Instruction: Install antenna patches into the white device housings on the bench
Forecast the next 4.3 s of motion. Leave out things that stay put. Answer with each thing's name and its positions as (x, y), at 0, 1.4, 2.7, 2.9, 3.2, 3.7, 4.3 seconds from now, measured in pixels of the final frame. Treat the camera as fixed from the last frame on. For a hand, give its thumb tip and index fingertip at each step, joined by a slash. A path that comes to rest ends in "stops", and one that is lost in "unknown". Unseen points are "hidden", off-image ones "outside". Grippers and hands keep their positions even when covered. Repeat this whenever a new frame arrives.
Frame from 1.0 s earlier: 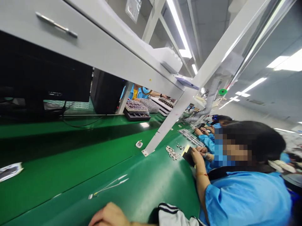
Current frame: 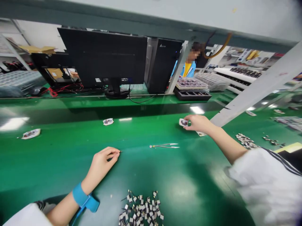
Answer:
white device housing: (184, 123) (162, 167) (164, 168) (164, 168) (164, 168) (164, 168) (160, 168)
small antenna patch with lead: (120, 152) (161, 168) stops
left hand: (121, 155)/(120, 155) (158, 173)/(159, 172) (159, 172)/(160, 173) (159, 172)/(161, 173) (159, 172)/(160, 173) stops
right hand: (184, 129)/(184, 124) (160, 176)/(156, 158) (161, 175)/(156, 159) (161, 175)/(156, 158) (160, 175)/(157, 159) (162, 176)/(158, 160) (176, 161)/(171, 155)

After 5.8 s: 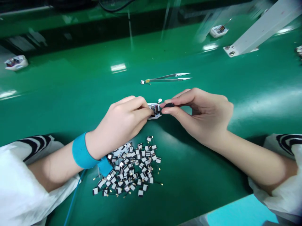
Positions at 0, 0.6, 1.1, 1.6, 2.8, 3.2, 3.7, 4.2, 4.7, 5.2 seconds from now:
white device housing: (154, 111) (153, 111) (151, 109) (146, 101) (146, 114) (143, 110) (140, 112) (136, 107) (131, 108) (124, 100)
left hand: (150, 115)/(148, 118) (150, 115)/(149, 118) (149, 115)/(148, 118) (148, 120)/(150, 120) (141, 124)/(161, 91) (151, 129)/(154, 95) (150, 129)/(150, 94) (146, 122)/(144, 93) (143, 118)/(142, 93) (144, 114)/(135, 86)
right hand: (165, 110)/(170, 110) (164, 112)/(168, 113) (162, 110)/(167, 110) (161, 112)/(167, 111) (156, 126)/(162, 122) (158, 115)/(159, 119) (149, 112)/(154, 114) (150, 104)/(149, 106) (147, 106)/(144, 105) (142, 96)/(138, 98)

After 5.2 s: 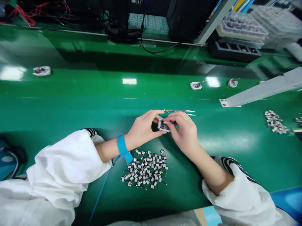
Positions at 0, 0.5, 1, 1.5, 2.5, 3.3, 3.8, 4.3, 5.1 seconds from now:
white device housing: (164, 126) (160, 126) (159, 123) (156, 104) (130, 90) stops
white device housing: (196, 85) (196, 85) (196, 85) (196, 85) (162, 126) (160, 127) (164, 127) stops
left hand: (165, 133)/(165, 114) (162, 133)/(162, 118) (160, 131)/(161, 116) (157, 111)/(151, 95) (157, 149)/(164, 151) (159, 146)/(166, 144) (162, 132)/(164, 130) (159, 130)/(162, 128) (163, 131)/(164, 131)
right hand: (167, 121)/(165, 122) (163, 124)/(163, 124) (159, 121)/(161, 121) (178, 91)/(166, 89) (161, 133)/(162, 122) (166, 136)/(166, 119) (171, 133)/(168, 126) (165, 134)/(165, 121) (163, 133)/(164, 118)

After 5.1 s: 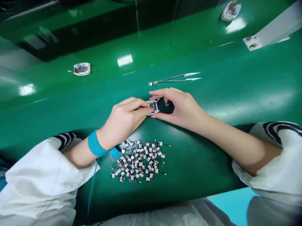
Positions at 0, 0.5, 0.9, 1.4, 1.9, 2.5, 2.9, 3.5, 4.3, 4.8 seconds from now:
black pressing stick: hidden (169, 102) (169, 102) (169, 102) (169, 101) (169, 102) (169, 101) (168, 104) (165, 105) (164, 107)
right hand: (152, 116)/(150, 95) (153, 116)/(149, 96) (152, 116)/(150, 96) (153, 116)/(150, 96) (153, 117)/(150, 97) (153, 116)/(150, 97) (153, 116)/(151, 97) (155, 114)/(153, 98) (161, 109)/(168, 109) (160, 108)/(168, 114)

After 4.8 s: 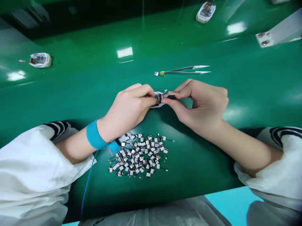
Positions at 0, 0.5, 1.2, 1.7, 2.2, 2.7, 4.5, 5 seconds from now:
white device housing: (157, 99) (152, 99) (153, 94) (154, 91) (144, 85) (143, 86) (57, 1) (57, 1)
white device housing: (206, 13) (206, 13) (206, 13) (206, 13) (206, 13) (206, 13) hidden (165, 26)
left hand: (155, 101)/(155, 106) (154, 102)/(154, 107) (150, 104)/(165, 69) (153, 107)/(161, 73) (150, 103)/(154, 70) (154, 104)/(152, 69) (112, 69)/(118, 57) (119, 145)/(124, 146)
right hand: (167, 98)/(176, 106) (165, 101)/(177, 108) (154, 101)/(157, 98) (167, 96)/(162, 99) (161, 87)/(156, 92) (156, 81)/(148, 83) unknown

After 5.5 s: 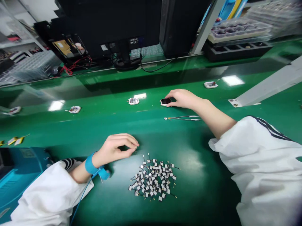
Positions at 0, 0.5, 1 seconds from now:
white device housing: (166, 102) (161, 130) (161, 134)
small antenna patch with lead: (137, 148) (152, 128) (162, 134)
left hand: (135, 151)/(136, 152) (151, 129)/(152, 127) (161, 137)/(163, 136)
right hand: (166, 106)/(165, 100) (160, 123)/(157, 126) (164, 140)/(160, 126)

